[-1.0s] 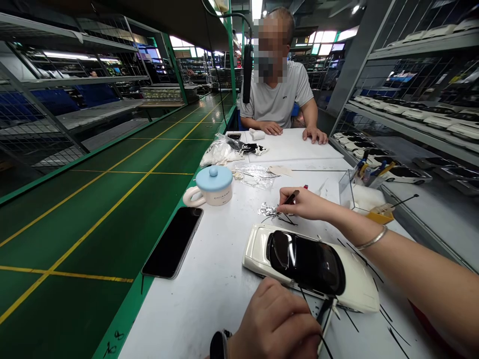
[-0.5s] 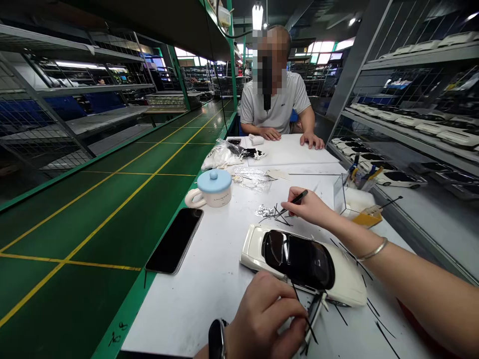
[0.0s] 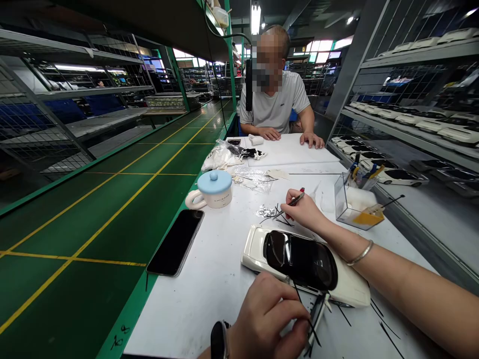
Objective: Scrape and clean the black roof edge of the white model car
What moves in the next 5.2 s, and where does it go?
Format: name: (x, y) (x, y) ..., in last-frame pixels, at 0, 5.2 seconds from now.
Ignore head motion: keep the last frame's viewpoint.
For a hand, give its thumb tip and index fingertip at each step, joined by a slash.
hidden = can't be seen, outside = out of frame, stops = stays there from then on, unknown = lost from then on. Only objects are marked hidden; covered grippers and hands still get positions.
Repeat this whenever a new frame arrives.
black metal tweezers: (293, 203) (283, 206)

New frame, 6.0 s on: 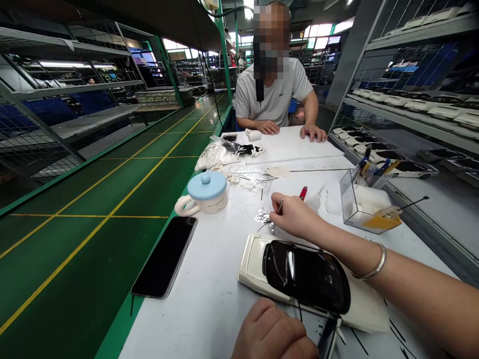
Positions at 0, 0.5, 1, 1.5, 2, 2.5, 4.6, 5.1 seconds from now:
black metal tweezers: (278, 209) (339, 218) outside outside outside outside (474, 315) outside
red-handled scissors: hidden outside outside outside outside outside (436, 303) (432, 319)
thin black strip: hidden (314, 343) (347, 357) outside outside outside (312, 345) (310, 338)
right hand: (277, 216)/(279, 214) (315, 214)/(333, 220) outside outside outside outside (457, 328)/(464, 321) unknown

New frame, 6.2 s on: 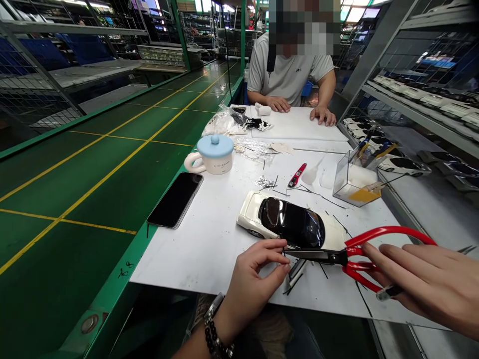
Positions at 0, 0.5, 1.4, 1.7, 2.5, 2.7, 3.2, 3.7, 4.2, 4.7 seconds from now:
black metal tweezers: (393, 291) hidden hidden hidden (361, 227) stops
red-handled scissors: (356, 257) (402, 256) (397, 254) stops
small white glue bottle: (310, 175) (310, 175) (311, 176) (343, 186) (328, 245) (326, 246) (325, 249) stops
left hand: (288, 268)/(291, 265) (279, 262)/(285, 286) (277, 256)/(281, 280) (270, 252)/(275, 276) (278, 272)/(283, 285) stops
right hand: (391, 279)/(363, 257) (407, 265)/(415, 259) (306, 174)/(313, 173) (338, 177)/(346, 187) (312, 237)/(322, 250) (310, 238)/(320, 250) stops

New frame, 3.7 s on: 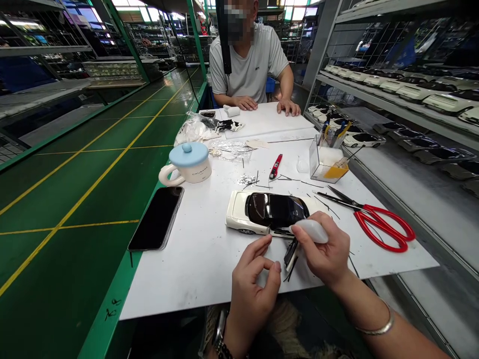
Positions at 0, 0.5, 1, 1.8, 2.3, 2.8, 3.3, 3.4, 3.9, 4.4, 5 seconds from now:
black metal tweezers: (335, 200) (335, 200) (335, 200) (335, 200) (335, 200) (335, 200) (335, 200) (335, 200) (338, 198) (340, 197) (342, 216)
small white glue bottle: (311, 230) (310, 229) (310, 230) (310, 232) (311, 233) (312, 234) (308, 172) (308, 165) (289, 165) stops

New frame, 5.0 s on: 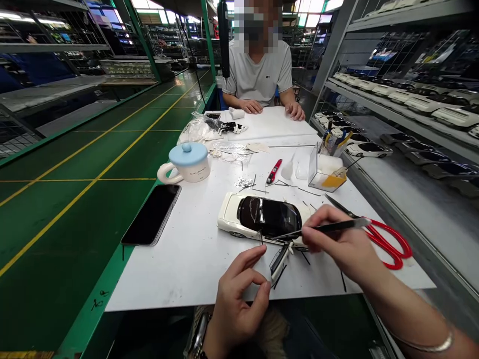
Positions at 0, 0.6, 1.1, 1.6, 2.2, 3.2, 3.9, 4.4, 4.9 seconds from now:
black metal tweezers: (323, 229) (305, 230) (313, 249) (317, 263) (315, 258) (317, 256) (313, 257) (314, 255) (470, 203)
left hand: (263, 283)/(271, 292) (259, 269)/(264, 268) (261, 231)/(255, 209) stops
right hand: (308, 229)/(317, 230) (290, 230)/(303, 230) (291, 238)/(298, 242) (293, 243)/(298, 249) (292, 241)/(300, 245) (293, 241)/(300, 243) (291, 241)/(298, 243) (290, 241)/(297, 243) (391, 172)/(388, 167)

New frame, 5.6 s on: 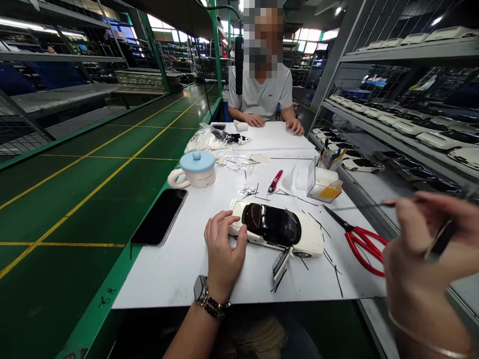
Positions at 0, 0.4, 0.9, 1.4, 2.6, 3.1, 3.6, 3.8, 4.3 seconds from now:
white model car with black roof: (274, 227) (274, 227) (274, 227) (279, 229) (242, 143) (252, 142) (248, 151) stops
black metal tweezers: (359, 230) (326, 245) (365, 260) hidden hidden hidden hidden (299, 267) (224, 262)
thin black stick: (315, 213) (284, 237) (309, 240) hidden hidden hidden hidden hidden hidden
left hand: (242, 227)/(240, 220) (241, 227)/(240, 221) (267, 251)/(255, 223) (266, 249)/(264, 200) (254, 161)/(228, 142) (255, 134)/(246, 131) (247, 198)/(242, 198) (299, 254)/(298, 253) (225, 249)/(237, 255)

